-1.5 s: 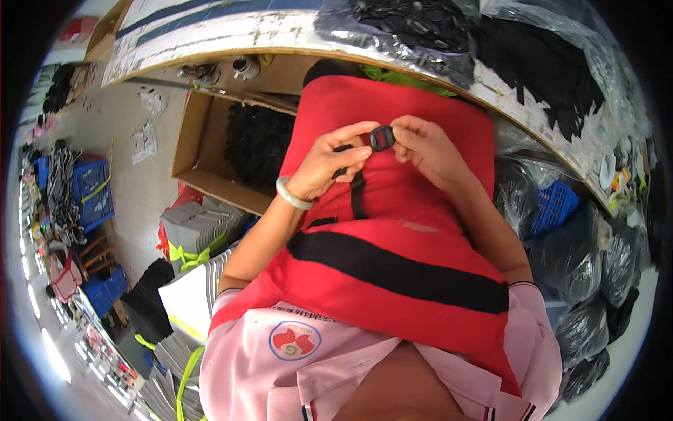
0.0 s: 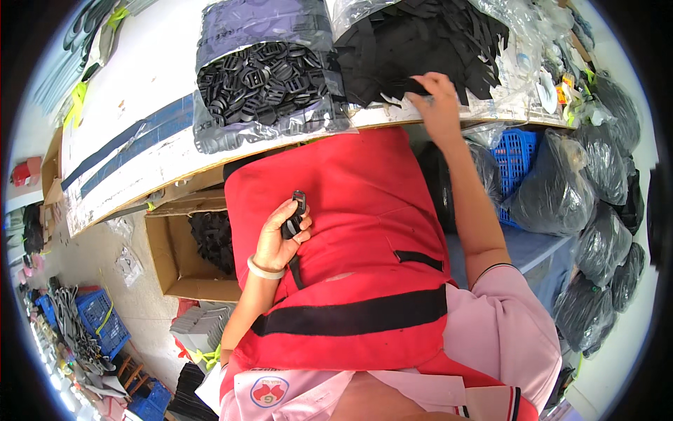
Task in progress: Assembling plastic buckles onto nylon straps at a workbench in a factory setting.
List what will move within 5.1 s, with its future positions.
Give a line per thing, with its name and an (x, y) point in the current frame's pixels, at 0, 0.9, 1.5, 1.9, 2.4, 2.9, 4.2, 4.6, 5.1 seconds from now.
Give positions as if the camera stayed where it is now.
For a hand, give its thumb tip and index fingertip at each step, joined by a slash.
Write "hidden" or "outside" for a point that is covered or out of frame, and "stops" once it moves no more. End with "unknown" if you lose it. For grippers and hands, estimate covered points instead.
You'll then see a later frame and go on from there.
black plastic buckle: (300, 201) (305, 206) (297, 172) (286, 180) (298, 190) (294, 186) (309, 226) (265, 259) hidden
black nylon strap: hidden hidden (336, 201) (322, 199) (317, 201) (308, 203) (308, 229) (267, 243) hidden
handful of black plastic buckles: (291, 225) (292, 231) (278, 200) (270, 209) (281, 217) (271, 208) (276, 237) hidden hidden
left hand: (290, 205)/(297, 207) (294, 208)/(301, 211) (296, 187)/(297, 175) (288, 193)/(284, 182) (287, 194)/(295, 189) (289, 193)/(289, 184) (304, 232)/(304, 223) (253, 256)/(252, 245) (302, 252)/(282, 201)
right hand: (410, 96)/(413, 78) (398, 49)/(399, 44) (325, 188)/(326, 195) (310, 182)/(305, 189) (304, 185)/(300, 183) (312, 200)/(321, 208) (309, 203)/(312, 202) (284, 221)/(281, 208) (294, 242)/(293, 239)

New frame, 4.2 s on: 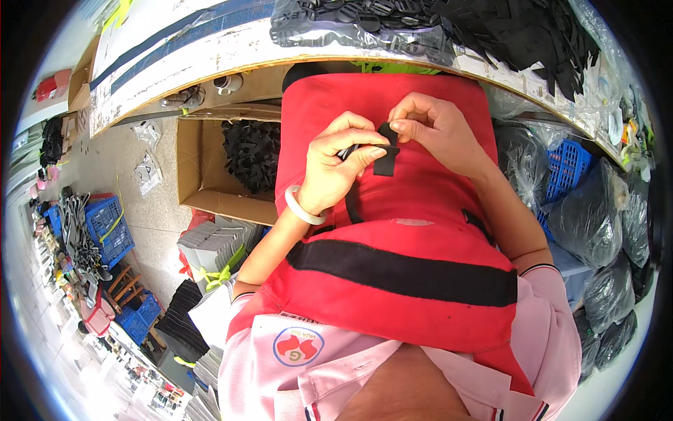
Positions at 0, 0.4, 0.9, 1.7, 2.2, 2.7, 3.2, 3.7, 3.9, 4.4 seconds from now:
black plastic buckle: (388, 149) (323, 176) hidden hidden hidden hidden hidden hidden hidden hidden
black nylon strap: (386, 154) (331, 157) hidden hidden hidden hidden hidden hidden hidden hidden
black plastic buckle: hidden hidden (343, 163) (381, 143) (382, 127) (377, 109) (389, 113) (379, 105) stops
black nylon strap: hidden hidden hidden hidden hidden (426, 55) (404, 100) (398, 146) (393, 144) (386, 108)
left hand: (380, 156)/(384, 145) (309, 168)/(313, 156) (367, 178)/(358, 117) (378, 149)/(381, 148) (374, 126)/(379, 133) (377, 112)/(391, 108) (381, 119)/(386, 117) (377, 121)/(379, 107) (373, 121)/(374, 109) (365, 104)/(375, 104)
right hand: (395, 125)/(397, 126) (359, 136)/(358, 123) (360, 165)/(359, 162) (387, 137)/(387, 137) (494, 11)/(499, 15) (439, 63)/(442, 71) (409, 97)/(402, 99) (398, 106)/(390, 118) (395, 103)/(389, 111) (394, 104)/(391, 100)

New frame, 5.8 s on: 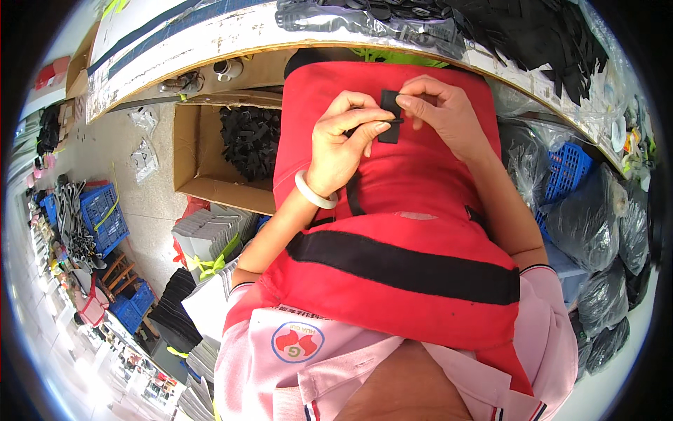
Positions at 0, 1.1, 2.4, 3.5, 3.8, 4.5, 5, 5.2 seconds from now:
black plastic buckle: hidden (303, 126) (364, 99) (370, 103) (375, 102) (378, 135) (235, 158) hidden
black nylon strap: hidden hidden (415, 140) (385, 108) (384, 119) (376, 126) hidden hidden
left hand: (384, 127)/(390, 116) (319, 124)/(317, 106) (362, 107)/(372, 111) (365, 103)/(374, 102) (368, 108)/(371, 99) (368, 139)/(380, 131) (227, 171)/(225, 157) (241, 153)/(240, 141)
right hand: (401, 103)/(397, 105) (520, 4)/outside (396, 107)/(392, 109) (398, 102)/(394, 98) (388, 112)/(394, 118) (390, 105)/(388, 104) (444, 69)/(443, 63) (520, 30)/(517, 18)

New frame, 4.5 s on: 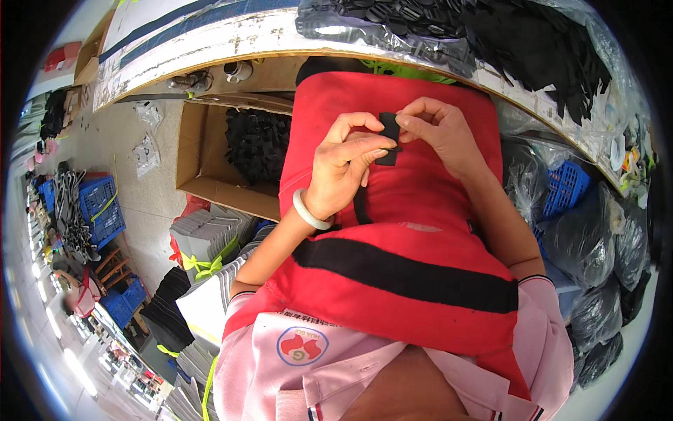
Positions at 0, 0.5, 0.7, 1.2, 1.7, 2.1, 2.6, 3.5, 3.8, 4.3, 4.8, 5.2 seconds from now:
black plastic buckle: (390, 147) (244, 159) hidden hidden hidden hidden hidden hidden hidden hidden hidden hidden
black plastic buckle: hidden hidden (250, 156) (322, 130) (371, 128) (375, 126) (381, 127) (387, 103) (384, 105) (388, 116) (380, 106) (385, 126)
black nylon strap: hidden hidden hidden hidden hidden hidden hidden (407, 138) (406, 142) (394, 130) (392, 129) (383, 132)
left hand: (380, 150)/(392, 143) (235, 171)/(234, 157) (250, 155)/(250, 143) (330, 132)/(327, 116) (375, 134)/(374, 137) (377, 133)/(379, 134) (375, 129)/(382, 138) (380, 112)/(389, 105) (381, 115)/(384, 102) (377, 122)/(380, 112) (373, 111)/(376, 104) (376, 131)/(381, 121)
right hand: (403, 118)/(400, 118) (456, 88)/(456, 82) (530, 53)/(528, 41) (527, 40)/(526, 31) (514, 31)/(512, 21) (519, 33)/(522, 26) (521, 19)/(521, 14) (403, 116)/(400, 127) (404, 108)/(398, 120) (404, 108)/(395, 109) (402, 126)/(408, 137) (400, 119)/(397, 129)

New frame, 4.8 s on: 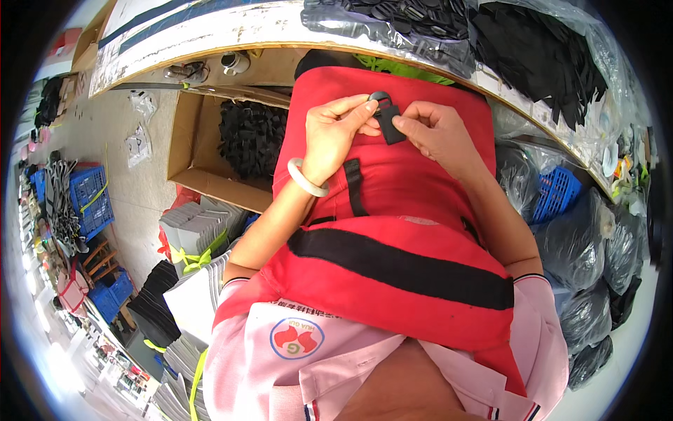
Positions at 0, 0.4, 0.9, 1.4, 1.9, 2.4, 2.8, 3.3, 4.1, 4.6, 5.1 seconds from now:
black plastic buckle: (380, 101) (384, 120) (386, 149) (379, 155) (318, 176) (350, 176) (353, 189) (354, 188) hidden hidden hidden
black nylon strap: (390, 123) (382, 126) (377, 162) (378, 157) (330, 149) (357, 148) (358, 156) (358, 159) hidden hidden hidden
left hand: (372, 105)/(375, 99) (374, 125)/(381, 115) (379, 151)/(385, 141) (368, 157)/(378, 151) (312, 183)/(312, 167) (341, 178)/(344, 167) (343, 189)/(348, 184) (342, 189)/(350, 183) (406, 44)/outside outside outside
right hand: (401, 121)/(406, 132) (399, 114)/(395, 124) (394, 145)/(394, 152) (390, 132)/(389, 139) (367, 126)/(360, 124) (373, 138)/(370, 135) (368, 146)/(370, 144) (368, 137)/(362, 131) (356, 145)/(351, 145) (368, 144)/(363, 142) (396, 106)/(390, 100)

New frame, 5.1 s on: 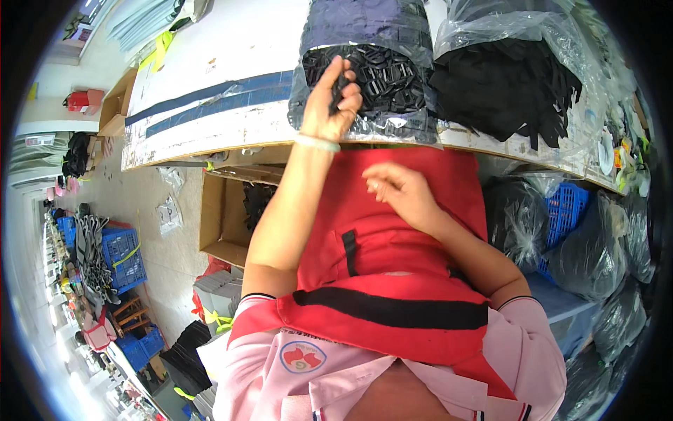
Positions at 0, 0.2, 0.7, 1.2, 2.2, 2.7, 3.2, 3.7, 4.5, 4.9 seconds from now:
handful of black plastic buckles: (339, 93) (367, 136) (358, 202) (353, 218) (376, 205) (364, 217) (366, 209) (360, 212) (360, 217) hidden
black plastic buckle: hidden (371, 151) (383, 168) (377, 201) (395, 194) (382, 182) (388, 193) (376, 184) (380, 189) (381, 218)
black nylon strap: hidden hidden hidden hidden (412, 201) (416, 218) (407, 209) (389, 195) (384, 202) (378, 211)
left hand: (338, 61)/(349, 66) (361, 103)/(367, 106) (363, 175)/(375, 171) (374, 200)/(378, 200) (395, 206)/(395, 207) (379, 191)/(381, 188) (382, 198)/(384, 192) (369, 186)/(375, 186) (374, 197)/(375, 187) (374, 225)/(379, 217)
right hand: (373, 184)/(368, 179) (371, 167)/(371, 165) (392, 174)/(389, 185) (458, 140)/(457, 135) (407, 187)/(404, 174) (398, 187)/(399, 196) (395, 182)/(390, 184) (400, 188)/(399, 180) (388, 195)/(390, 204) (389, 202)/(386, 204)

